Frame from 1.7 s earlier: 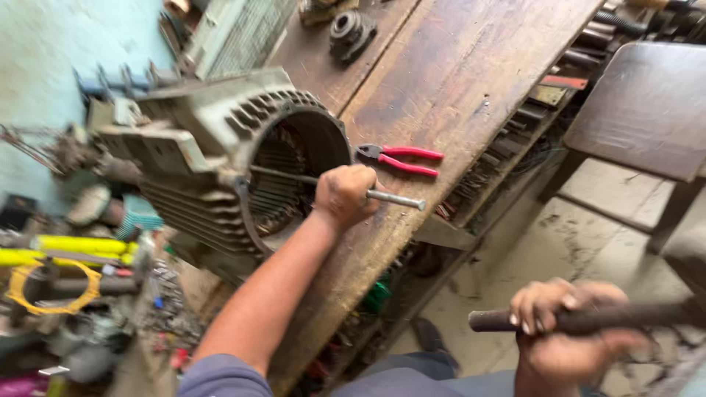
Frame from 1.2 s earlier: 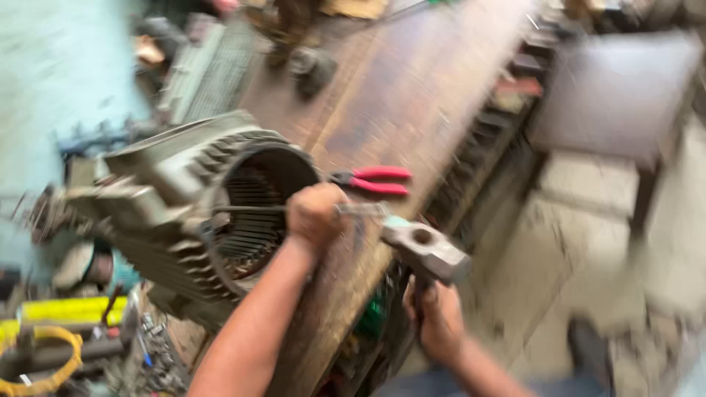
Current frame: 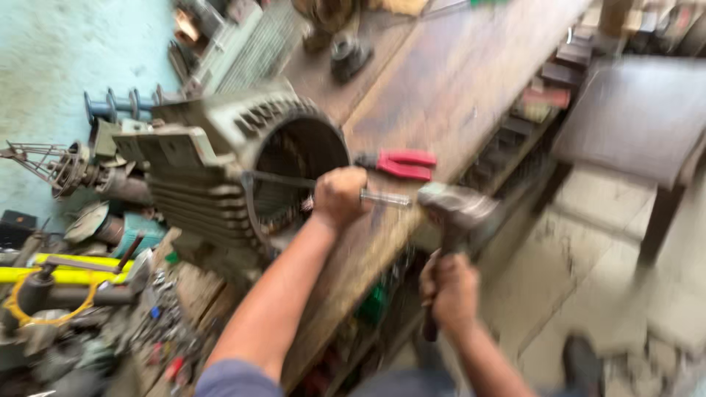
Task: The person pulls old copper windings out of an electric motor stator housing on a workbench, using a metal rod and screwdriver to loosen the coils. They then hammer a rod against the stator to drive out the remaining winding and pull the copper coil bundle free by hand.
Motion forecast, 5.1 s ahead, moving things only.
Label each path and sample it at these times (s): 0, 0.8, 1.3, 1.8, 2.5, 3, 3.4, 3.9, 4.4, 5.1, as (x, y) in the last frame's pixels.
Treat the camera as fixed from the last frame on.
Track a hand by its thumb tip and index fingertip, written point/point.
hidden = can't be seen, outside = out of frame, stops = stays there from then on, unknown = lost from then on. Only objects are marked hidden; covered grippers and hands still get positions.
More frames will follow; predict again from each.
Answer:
short-handled sledge hammer: (451, 234) (478, 255) (484, 259) (528, 250) (610, 315) (477, 228) (599, 300) (475, 238) (426, 231) (499, 226)
left hand: (366, 185)/(358, 192) (369, 186)/(360, 194) (364, 181)/(354, 189) (364, 191)/(353, 191) (360, 184)/(352, 190) (357, 183)/(347, 192) (358, 182)/(351, 187) (360, 185)/(351, 190) (355, 179)/(347, 185) (349, 179)/(341, 186)
right hand: (470, 265)/(464, 264) (511, 292)/(480, 290) (520, 290)/(484, 282) (518, 299)/(493, 285) (477, 275)/(458, 279) (471, 267)/(458, 272) (479, 257)/(467, 271) (483, 266)/(459, 266) (450, 263)/(437, 273) (479, 263)/(456, 265)

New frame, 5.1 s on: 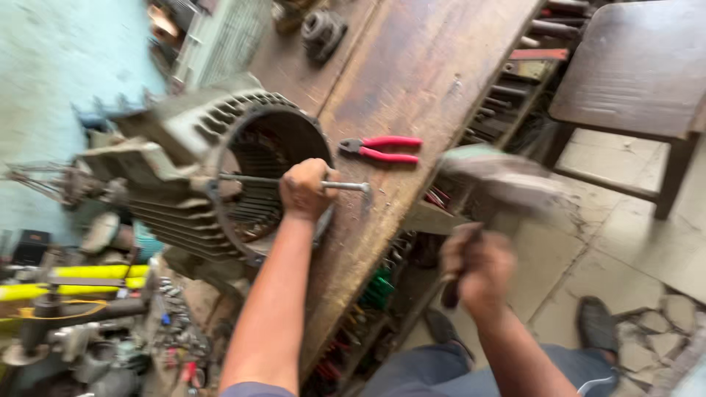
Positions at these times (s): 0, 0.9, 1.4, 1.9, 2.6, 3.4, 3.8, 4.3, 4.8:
short-handled sledge hammer: (491, 204) (377, 199) (533, 207) (397, 205) (433, 177) (476, 182) (419, 204) (374, 211) (531, 246)
left hand: (332, 169)/(325, 177) (322, 163)/(317, 173) (320, 158)/(314, 169) (323, 159)/(317, 169) (319, 159)/(313, 169) (318, 155)/(310, 166) (340, 168)/(328, 185) (333, 166)/(326, 179) (324, 164)/(318, 174)
right hand: (472, 245)/(449, 248) (413, 235)/(411, 223) (520, 243)/(480, 236) (422, 238)/(407, 238) (436, 208)/(417, 216) (451, 217)/(426, 220) (434, 229)/(412, 235) (410, 245)/(402, 241) (430, 244)/(412, 231)

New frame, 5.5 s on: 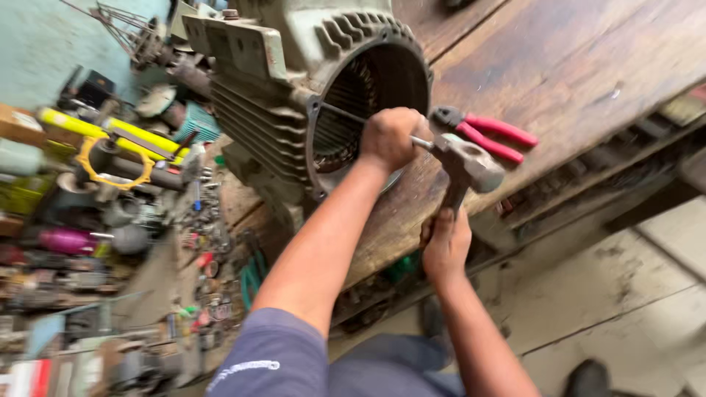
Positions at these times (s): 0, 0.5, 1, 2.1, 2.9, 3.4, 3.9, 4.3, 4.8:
short-handled sledge hammer: (459, 185) (527, 231) (430, 172) (487, 232) (442, 150) (446, 152) (431, 139) (420, 132) (476, 134)
long metal rod: (342, 114) (340, 116) (328, 112) (404, 131) (399, 167) (391, 166) (371, 147) (384, 149) (378, 138)
left hand: (425, 123)/(415, 130) (418, 120)/(410, 126) (406, 109)/(396, 118) (354, 109)/(374, 111) (353, 132)/(365, 143) (356, 132)/(370, 145) (356, 123)/(371, 135) (355, 115)/(362, 128) (314, 83)/(305, 93)
right hand: (498, 227)/(479, 229) (470, 224)/(453, 223) (440, 204)/(426, 213) (533, 253)/(551, 235) (465, 134)/(454, 118) (472, 134)/(458, 118) (455, 128)/(440, 114) (441, 126)/(429, 108) (503, 114)/(496, 101)

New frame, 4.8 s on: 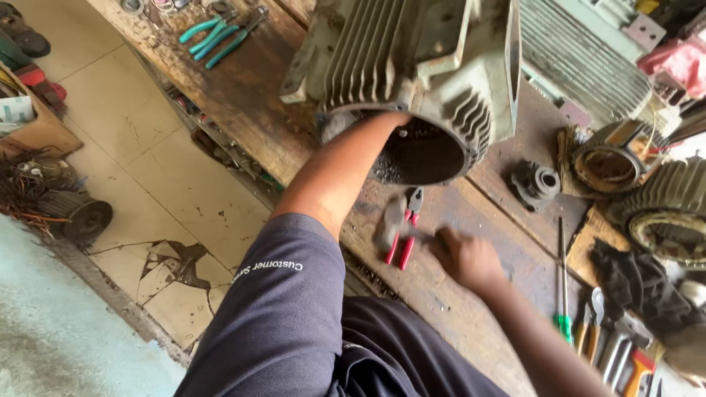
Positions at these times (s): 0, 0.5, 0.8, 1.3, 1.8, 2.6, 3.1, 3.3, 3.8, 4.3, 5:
short-handled sledge hammer: (414, 230) (459, 252) (464, 227) hidden hidden hidden hidden hidden hidden hidden hidden
long metal rod: (403, 132) hidden hidden hidden hidden hidden outside stops
left hand: (443, 74)/(433, 62) (410, 123)/(404, 110) (387, 171)/(367, 162) (13, 36)/(127, 44) outside outside outside outside outside outside outside
right hand: (431, 248)/(441, 240) (462, 267)/(471, 270) (445, 246)/(457, 233) (4, 135)/outside outside outside outside outside outside outside outside

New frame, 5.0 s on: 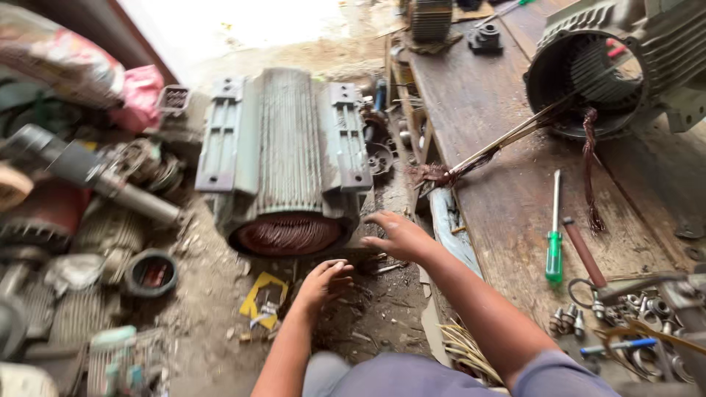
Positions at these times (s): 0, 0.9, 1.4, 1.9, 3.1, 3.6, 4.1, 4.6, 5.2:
long metal rod: (518, 130) (514, 135) (510, 134) (502, 138) (495, 166) (505, 190) (512, 175) (497, 189) (490, 187)
copper winding bundle: (463, 167) (476, 172) (468, 178) (450, 173) (455, 207) (474, 208) (469, 203) (463, 209) (463, 223)
left hand: (340, 265)/(346, 261) (428, 194)/(441, 188) (432, 198)/(435, 181) (417, 191)/(418, 175) (408, 231)/(426, 231) (473, 230)/(461, 239) (466, 230)/(455, 234) (462, 232)/(456, 235) (459, 234)/(454, 237)
right hand: (370, 250)/(371, 226) (435, 203)/(444, 189) (435, 190)/(435, 186) (430, 196)/(430, 189) (401, 225)/(419, 224) (393, 231)/(413, 228) (387, 232)/(413, 224) (415, 243)/(429, 245) (431, 246)/(439, 250)

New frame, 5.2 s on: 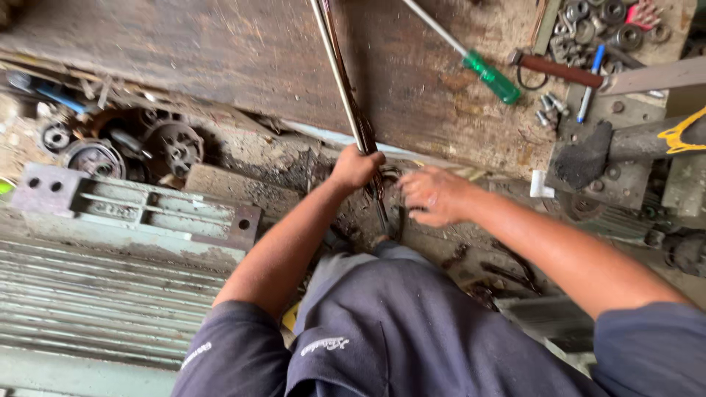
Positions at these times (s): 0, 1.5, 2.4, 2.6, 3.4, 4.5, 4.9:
long metal rod: (341, 83) (346, 111) (338, 94) (337, 100) (332, 109) (309, 110) (299, 105)
copper winding bundle: (370, 143) (370, 178) (364, 176) (365, 182) (339, 193) (325, 198) (313, 195)
left hand: (382, 157)/(376, 159) (384, 225)/(384, 227) (375, 231)/(369, 245) (376, 235)/(374, 253) (359, 237)/(356, 247) (335, 240)/(308, 234) (322, 243)/(305, 241)
right hand: (413, 220)/(416, 211) (383, 207)/(382, 193) (390, 213)/(393, 191) (393, 215)/(391, 194) (352, 212)/(350, 184) (347, 227)/(336, 215) (318, 227)/(322, 232)

